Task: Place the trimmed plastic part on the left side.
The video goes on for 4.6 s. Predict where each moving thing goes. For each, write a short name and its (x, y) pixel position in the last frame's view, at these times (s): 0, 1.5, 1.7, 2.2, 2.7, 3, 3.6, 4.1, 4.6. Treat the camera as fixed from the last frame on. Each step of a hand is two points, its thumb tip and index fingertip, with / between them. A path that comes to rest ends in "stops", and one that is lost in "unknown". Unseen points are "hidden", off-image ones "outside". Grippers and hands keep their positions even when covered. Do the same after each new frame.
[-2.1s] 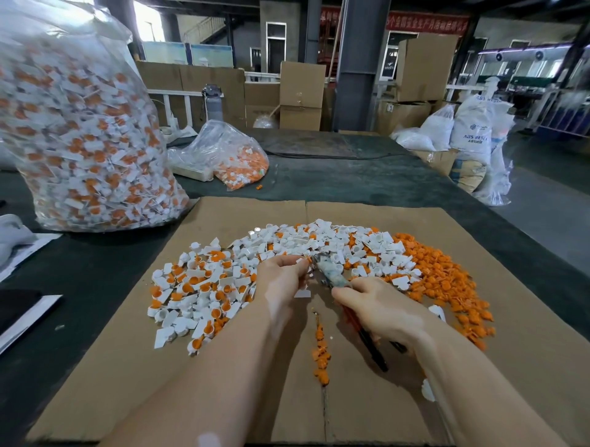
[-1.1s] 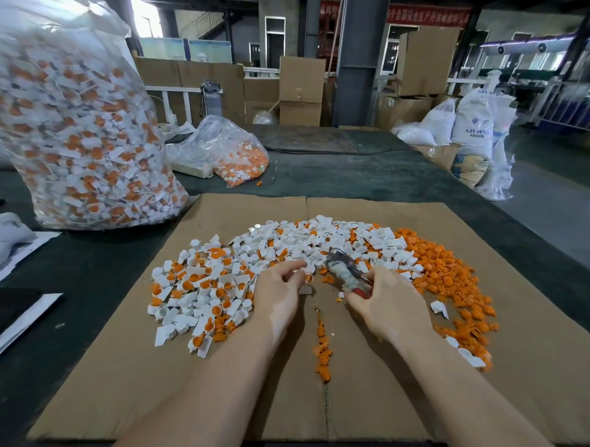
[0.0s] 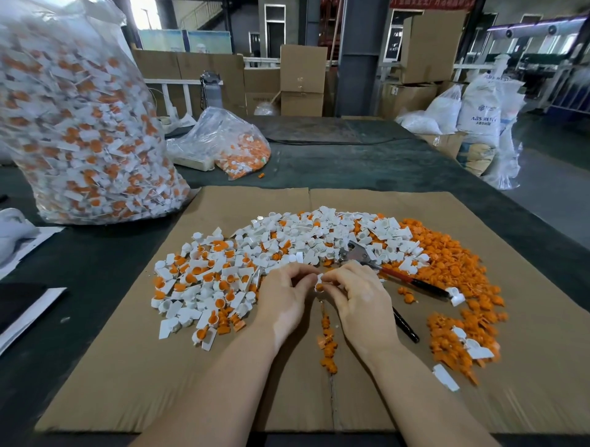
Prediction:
white plastic part: hidden hidden hidden hidden hidden (311, 259) (315, 274) (317, 271) (326, 279)
orange plastic insert: hidden hidden hidden hidden hidden hidden (339, 274) (334, 273) (331, 283)
left hand: (313, 272)/(321, 268) (328, 286)/(326, 263) (327, 285)/(327, 263) (247, 243)/(250, 237) (298, 267)/(317, 245) (315, 278)/(326, 258) (323, 271)/(322, 272) (313, 272)/(316, 263) (325, 281)/(328, 276)
right hand: (325, 286)/(323, 281) (341, 274)/(334, 270) (345, 276)/(338, 271) (338, 281)/(332, 263) (341, 282)/(328, 270) (351, 284)/(335, 263) (346, 275)/(339, 271) (337, 274)/(335, 273) (333, 283)/(342, 294)

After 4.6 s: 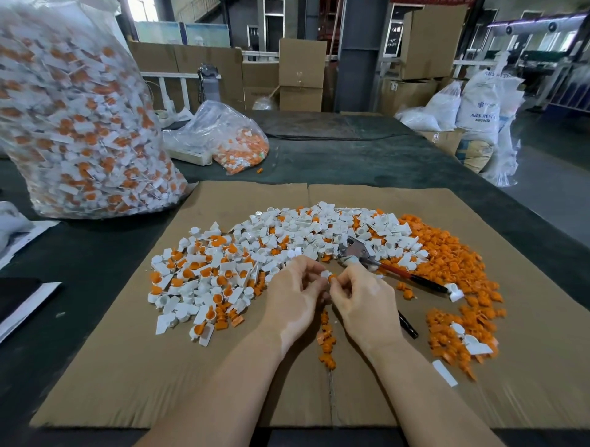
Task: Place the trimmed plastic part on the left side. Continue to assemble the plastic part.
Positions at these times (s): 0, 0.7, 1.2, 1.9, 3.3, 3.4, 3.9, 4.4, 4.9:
pliers with red and black handles: (376, 269) (376, 269) (376, 269) (372, 270) (350, 277) (350, 278) (372, 262) (378, 264) (378, 264)
white plastic part: (325, 275) (319, 272) (320, 272) (318, 266) (309, 247) (310, 248) (315, 263) (320, 272) (319, 276)
orange plastic insert: (330, 278) (324, 274) (325, 274) (324, 269) hidden hidden (316, 269) (320, 278) (322, 281)
left hand: (324, 276)/(327, 271) (317, 271)/(319, 265) (319, 270)/(320, 265) (322, 266)/(318, 262) (307, 250)/(306, 247) (307, 251)/(306, 248) (308, 257)/(313, 250) (309, 261)/(320, 250) (330, 282)/(329, 260)
right hand: (332, 279)/(341, 290) (327, 277)/(322, 260) (328, 276)/(322, 263) (366, 277)/(389, 267) (332, 262)/(344, 294) (330, 263)/(343, 294) (357, 259)/(380, 265) (333, 268)/(331, 248) (328, 282)/(323, 277)

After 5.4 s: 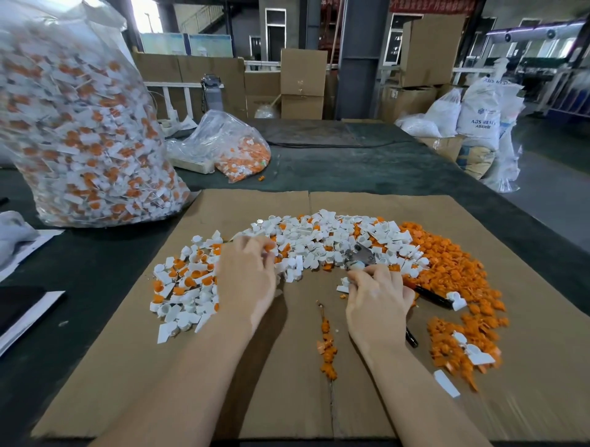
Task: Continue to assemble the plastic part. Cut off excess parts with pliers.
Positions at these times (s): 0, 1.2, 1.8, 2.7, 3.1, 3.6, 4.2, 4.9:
left hand: (269, 246)/(272, 238) (332, 280)/(327, 283) (325, 277)/(323, 272) (324, 279)/(324, 276) (324, 284)/(328, 283) (321, 281)/(325, 281) (320, 276)/(327, 268) (324, 274)/(324, 271)
right hand: (357, 283)/(352, 275) (347, 272)/(341, 270) (421, 274)/(426, 273) (332, 282)/(331, 279) (332, 285)/(332, 287) (327, 282)/(325, 279) (326, 286)/(319, 268) (368, 282)/(396, 273)

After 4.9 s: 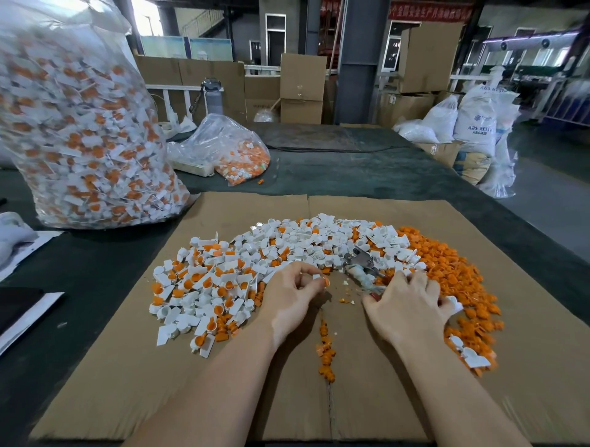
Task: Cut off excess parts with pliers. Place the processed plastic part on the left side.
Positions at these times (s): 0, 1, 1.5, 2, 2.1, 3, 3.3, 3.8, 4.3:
pliers with red and black handles: (374, 281) (349, 282) (352, 280) (369, 273) (372, 275) (376, 279) stops
white plastic part: (320, 278) (310, 254) (312, 253) (315, 274) (318, 278) (320, 284) (319, 284) hidden hidden
left hand: (323, 277)/(323, 275) (306, 254)/(308, 252) (306, 252)/(308, 251) (311, 270)/(317, 262) (311, 271)/(319, 261) (328, 292)/(327, 269) (325, 282)/(326, 267) (237, 249)/(237, 245) (294, 273)/(309, 254)
right hand: (367, 285)/(395, 277) (341, 275)/(346, 303) (344, 288)/(351, 295) (362, 277)/(379, 263) (363, 278)/(385, 262) (332, 289)/(327, 281) (329, 286)/(327, 285) (334, 291)/(332, 291) (336, 288)/(333, 289)

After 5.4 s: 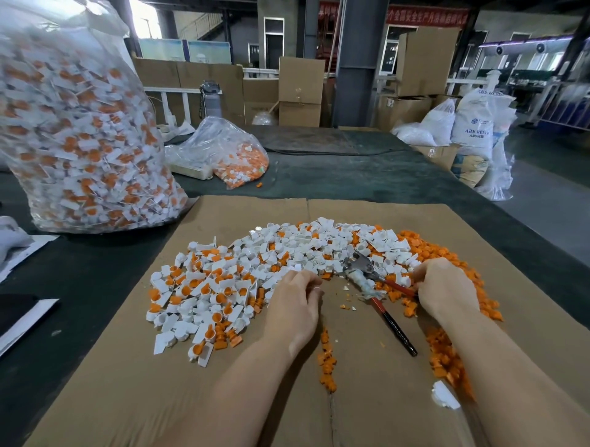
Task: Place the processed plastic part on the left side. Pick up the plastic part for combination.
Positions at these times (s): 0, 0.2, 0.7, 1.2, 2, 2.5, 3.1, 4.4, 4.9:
pliers with red and black handles: (375, 288) (375, 288) (375, 288) (375, 288) (375, 288) (375, 288) (375, 288) (377, 287) (354, 283)
white plastic part: hidden hidden (321, 291) (313, 286) (320, 284) (329, 291) (319, 287) (316, 282) (312, 266)
orange plastic insert: hidden hidden hidden (374, 260) (327, 291) (331, 295) (325, 290) (323, 286) (317, 267)
left hand: (318, 278)/(322, 270) (322, 280)/(321, 267) (322, 286)/(322, 270) (320, 284)/(317, 273) (319, 283)/(320, 281) (327, 290)/(330, 284) (321, 285)/(327, 273) (322, 281)/(322, 277) (315, 266)/(312, 259)
right hand: (426, 283)/(416, 275) (419, 284)/(414, 275) (421, 285)/(412, 271) (373, 261)/(377, 262) (330, 293)/(333, 300) (332, 298)/(338, 307) (326, 292)/(321, 274) (369, 293)/(396, 279) (346, 280)/(360, 306)

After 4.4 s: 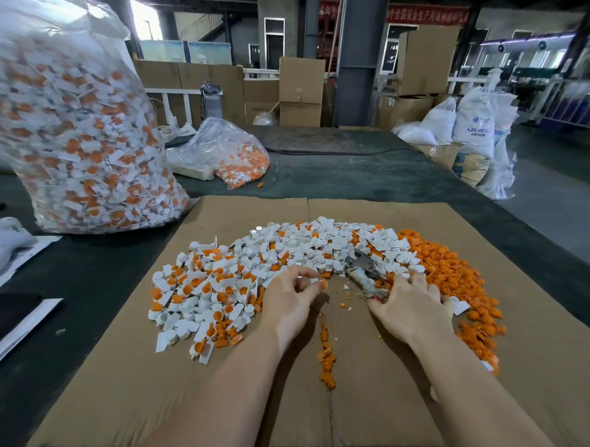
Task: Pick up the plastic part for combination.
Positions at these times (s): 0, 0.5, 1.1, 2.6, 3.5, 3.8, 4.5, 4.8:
pliers with red and black handles: (376, 286) (353, 282) (347, 290) (364, 281) stops
white plastic part: (316, 281) (312, 265) (308, 262) (323, 287) (319, 291) hidden hidden hidden
orange plastic insert: (323, 285) (316, 266) hidden hidden hidden hidden hidden hidden
left hand: (322, 280)/(322, 276) (315, 265)/(312, 258) (308, 263)/(304, 256) (319, 281)/(326, 274) (328, 296)/(331, 275) (304, 267)/(306, 265) (307, 269)/(307, 256) (314, 278)/(315, 264)
right hand: (369, 292)/(395, 278) (346, 279)/(360, 305) (330, 276)/(346, 307) (326, 295)/(323, 291) (325, 292)/(323, 291) (336, 281)/(333, 276) (403, 253)/(395, 241) (416, 269)/(405, 251)

